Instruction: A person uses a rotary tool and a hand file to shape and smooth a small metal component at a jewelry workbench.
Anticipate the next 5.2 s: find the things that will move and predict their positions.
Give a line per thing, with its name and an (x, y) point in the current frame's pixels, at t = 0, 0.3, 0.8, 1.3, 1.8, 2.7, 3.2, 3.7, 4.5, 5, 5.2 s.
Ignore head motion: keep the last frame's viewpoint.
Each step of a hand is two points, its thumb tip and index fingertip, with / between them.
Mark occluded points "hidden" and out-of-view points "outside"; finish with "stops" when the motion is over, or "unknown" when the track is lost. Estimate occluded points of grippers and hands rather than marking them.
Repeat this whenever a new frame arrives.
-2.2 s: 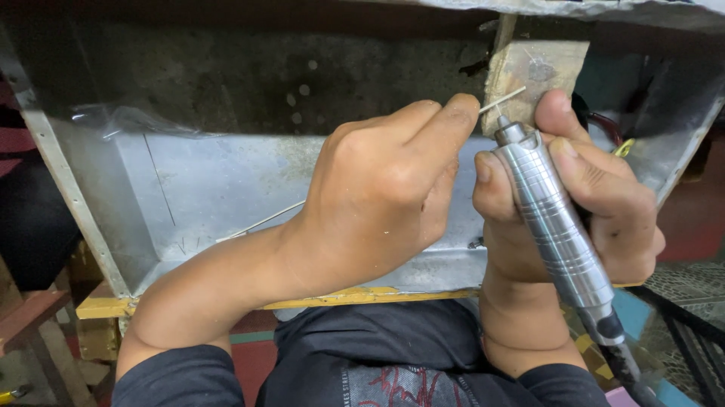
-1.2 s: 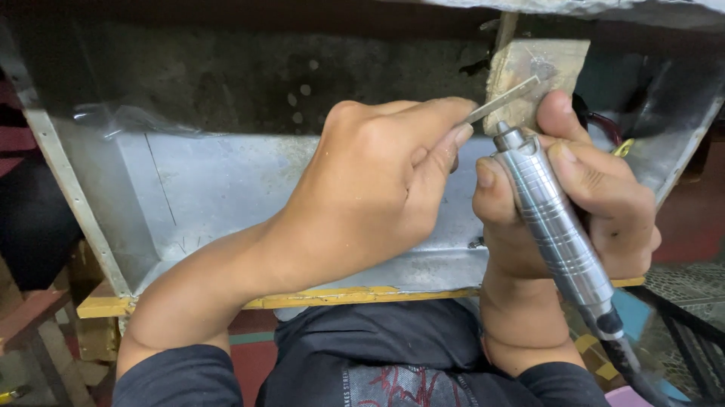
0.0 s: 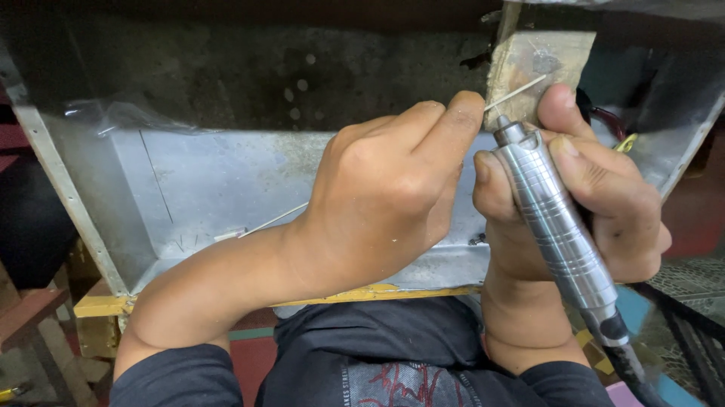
left hand: (440, 143)/(469, 113) (440, 141)/(471, 111) (435, 142)/(468, 114) (442, 140)/(470, 109) (440, 136)/(461, 137) (439, 146)/(470, 112) (441, 142)/(472, 110) (443, 145)/(471, 112) (453, 131)/(478, 101) (443, 139)/(471, 113) (441, 141)/(470, 113)

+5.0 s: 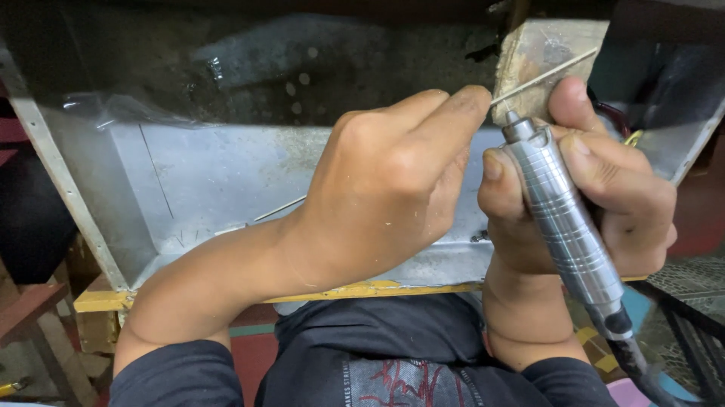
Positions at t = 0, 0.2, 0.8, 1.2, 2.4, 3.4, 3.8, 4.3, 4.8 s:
left hand: (449, 133)/(479, 106) (448, 135)/(477, 106) (452, 139)/(478, 108) (453, 140)/(480, 109) (455, 140)/(479, 101) (454, 129)/(462, 143) (473, 116)/(452, 156) (458, 122)/(444, 157) (451, 124)/(479, 110)
right hand: (498, 168)/(582, 169) (498, 166)/(581, 164) (498, 157)/(579, 164) (489, 164)/(577, 165) (499, 152)/(576, 160) (505, 178)/(580, 171) (503, 180)/(582, 166) (510, 174)/(587, 169) (504, 175)/(587, 172)

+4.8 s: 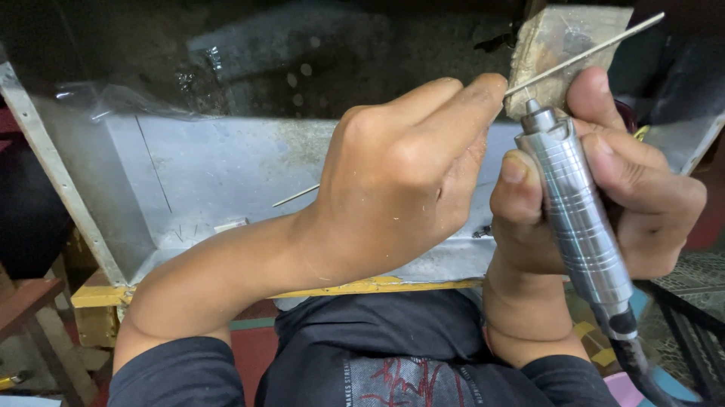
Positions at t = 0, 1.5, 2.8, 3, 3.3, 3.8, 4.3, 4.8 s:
left hand: (463, 117)/(492, 103) (469, 121)/(495, 88) (456, 127)/(493, 98) (454, 126)/(494, 95) (454, 123)/(493, 98) (466, 122)/(493, 95) (480, 116)/(467, 147) (487, 115)/(490, 130)
right hand: (519, 171)/(606, 168) (515, 161)/(611, 169) (524, 158)/(611, 159) (523, 156)/(611, 159) (518, 161)/(609, 161) (514, 162)/(600, 158) (521, 165)/(604, 168) (513, 176)/(597, 169)

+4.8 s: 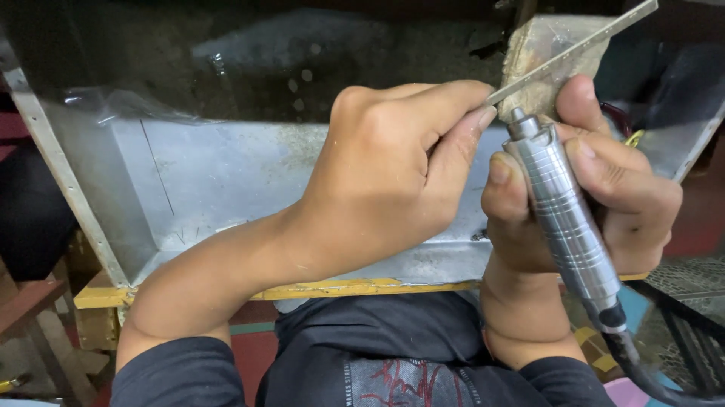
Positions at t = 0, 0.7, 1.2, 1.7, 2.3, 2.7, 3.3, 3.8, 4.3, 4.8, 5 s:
left hand: (479, 117)/(482, 131) (465, 122)/(486, 111) (451, 125)/(486, 104) (466, 124)/(487, 97) (455, 126)/(492, 99) (463, 128)/(491, 96) (461, 125)/(487, 88) (475, 117)/(444, 153) (488, 111)/(488, 122) (475, 113)/(423, 156) (481, 110)/(456, 158)

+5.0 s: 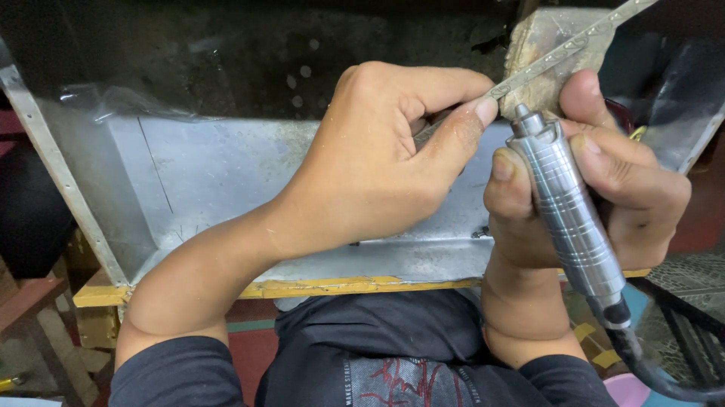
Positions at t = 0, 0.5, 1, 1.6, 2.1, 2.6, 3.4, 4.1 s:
silver rotary tool handpiece: (566, 205) (566, 207) (562, 205) (565, 204) (569, 205) (571, 204) (578, 210) (578, 218)
left hand: (483, 105)/(458, 155) (462, 123)/(464, 141) (464, 120)/(482, 114) (466, 122)/(492, 93) (456, 119)/(486, 97) (453, 119)/(486, 103) (456, 122)/(490, 95) (471, 125)/(491, 120)

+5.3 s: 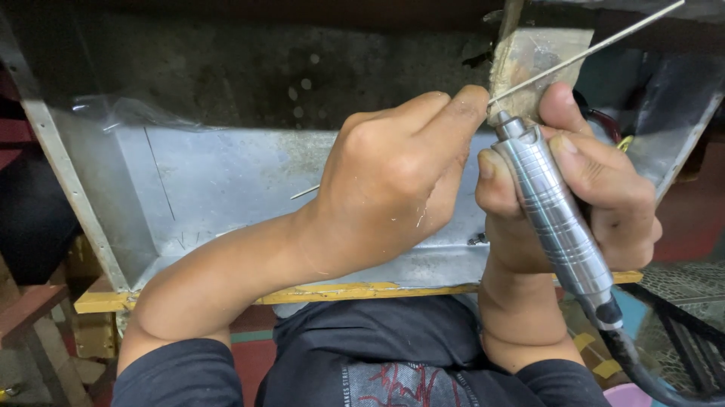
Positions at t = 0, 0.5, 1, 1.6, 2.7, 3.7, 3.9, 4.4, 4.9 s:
left hand: (443, 130)/(480, 104) (438, 131)/(480, 107) (443, 130)/(479, 104) (448, 131)/(478, 95) (440, 130)/(474, 119) (442, 135)/(480, 107) (440, 135)/(476, 116) (439, 132)/(479, 105) (447, 134)/(477, 107)
right hand: (487, 174)/(566, 164) (492, 164)/(569, 165) (490, 166)/(569, 165) (491, 162)/(568, 161) (488, 168)/(568, 167) (484, 164)/(567, 165) (485, 165)/(567, 166) (485, 158)/(566, 166) (488, 163)/(568, 165)

